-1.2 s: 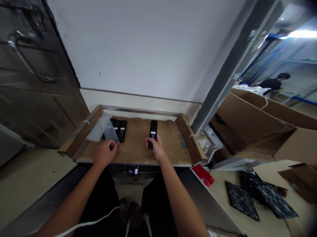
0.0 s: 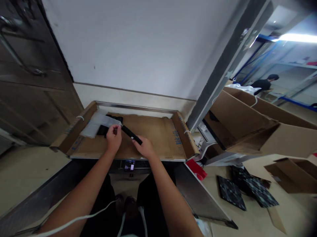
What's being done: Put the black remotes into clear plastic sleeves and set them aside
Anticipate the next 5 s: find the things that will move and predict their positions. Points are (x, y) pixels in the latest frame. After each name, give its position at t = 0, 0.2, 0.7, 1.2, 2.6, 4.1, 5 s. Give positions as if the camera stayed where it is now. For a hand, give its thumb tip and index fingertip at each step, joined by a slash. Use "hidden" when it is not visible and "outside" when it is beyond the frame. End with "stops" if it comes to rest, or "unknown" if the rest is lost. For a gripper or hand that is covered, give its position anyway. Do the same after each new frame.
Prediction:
black remote with white label: (132, 135) (131, 135) (134, 135) (135, 135) (138, 132) (139, 134) (136, 130)
clear plastic sleeve: (107, 121) (106, 119) (115, 115) (107, 121) (129, 121) (135, 128) (135, 129)
left hand: (120, 127)/(120, 127) (120, 127)/(121, 127) (123, 129)/(124, 128) (125, 130)/(126, 129) (136, 140)/(137, 138) (136, 140)/(137, 139) (134, 143)/(135, 142)
right hand: (134, 141)/(132, 138) (134, 141)/(132, 138) (135, 140)/(134, 139) (134, 140)/(135, 142) (140, 139)/(141, 137) (140, 143)/(144, 137) (138, 141)/(141, 139)

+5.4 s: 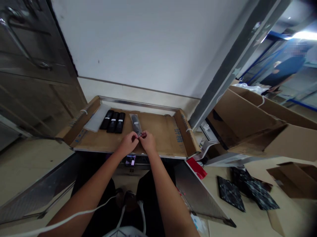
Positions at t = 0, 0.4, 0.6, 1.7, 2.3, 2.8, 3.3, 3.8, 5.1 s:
black remote with white label: (137, 125) (136, 124) (136, 124) (138, 135) (148, 130) (169, 129) (173, 128) stops
clear plastic sleeve: (136, 124) (136, 123) (136, 125) (140, 140) (147, 129) (169, 129) (174, 131) stops
left hand: (136, 140)/(137, 139) (136, 141)/(138, 139) (136, 138)/(138, 136) (137, 133)/(143, 131) (148, 126)/(151, 129) (136, 132)/(138, 131) (135, 132)/(137, 130) (135, 132)/(137, 131) (90, 129)/(99, 125)
right hand: (140, 136)/(140, 135) (142, 135)/(141, 136) (143, 136)/(141, 135) (150, 162)/(149, 149) (149, 141)/(150, 129) (167, 135)/(172, 128) (159, 134)/(163, 131) (162, 127)/(164, 122) (157, 129)/(156, 129)

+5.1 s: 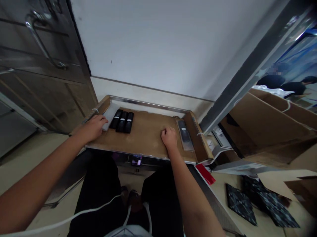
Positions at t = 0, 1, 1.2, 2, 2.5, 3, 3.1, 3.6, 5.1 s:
black remote with white label: (129, 122) (129, 122) (129, 122) (129, 122) (129, 120) (149, 124) (163, 127) (152, 132) (153, 136)
clear plastic sleeve: (109, 115) (110, 115) (112, 114) (120, 115) (117, 114) (119, 115) (122, 116) (132, 117) (130, 117)
left hand: (101, 127)/(109, 124) (103, 125)/(103, 126) (105, 121)/(106, 121) (124, 128)/(124, 127) (121, 126)/(120, 126) (125, 127)/(126, 127) (131, 128)/(132, 128) (141, 126)/(142, 126) (140, 125)/(139, 125)
right hand: (165, 131)/(164, 131) (166, 131)/(164, 132) (166, 131)/(164, 131) (131, 126)/(135, 127) (120, 126)/(127, 125) (149, 130)/(150, 130) (159, 135)/(163, 133) (153, 138)/(153, 138) (153, 140)/(153, 141)

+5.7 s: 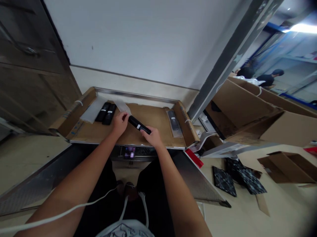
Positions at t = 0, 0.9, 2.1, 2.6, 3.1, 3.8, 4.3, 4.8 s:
black remote with white label: (139, 125) (140, 123) (141, 123) (140, 121) (139, 118) (137, 117) stops
clear plastic sleeve: (122, 108) (127, 109) (136, 115) (136, 115) (137, 116) (136, 117) stops
left hand: (128, 115)/(129, 115) (137, 122)/(139, 123) (137, 126)/(138, 125) (137, 126)/(138, 126) (140, 128)/(140, 128) (141, 131)/(142, 131) stops
right hand: (142, 131)/(142, 131) (141, 128)/(142, 124) (140, 131)/(145, 125) (142, 130)/(146, 126) (141, 128)/(144, 126) (144, 128)/(142, 128) (142, 129)/(142, 127) (145, 130)/(144, 129)

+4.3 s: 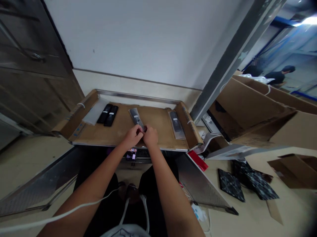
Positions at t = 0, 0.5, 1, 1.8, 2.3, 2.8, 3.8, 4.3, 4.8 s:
black remote with white label: (137, 119) (137, 119) (137, 119) (138, 121) (138, 121) (148, 119) (169, 119) stops
clear plastic sleeve: (137, 118) (137, 120) (139, 122) (141, 124) (140, 124) (148, 120) (169, 121) stops
left hand: (140, 133)/(141, 132) (141, 133)/(142, 132) (138, 128)/(142, 126) (137, 128)/(140, 127) (132, 123)/(133, 122) stops
right hand: (143, 131)/(143, 129) (146, 131)/(145, 131) (152, 135)/(149, 133) (154, 135)/(152, 134) (147, 123)/(150, 121) (147, 122)/(148, 118) (169, 124)/(170, 121) (166, 123)/(168, 120) (169, 122)/(168, 120)

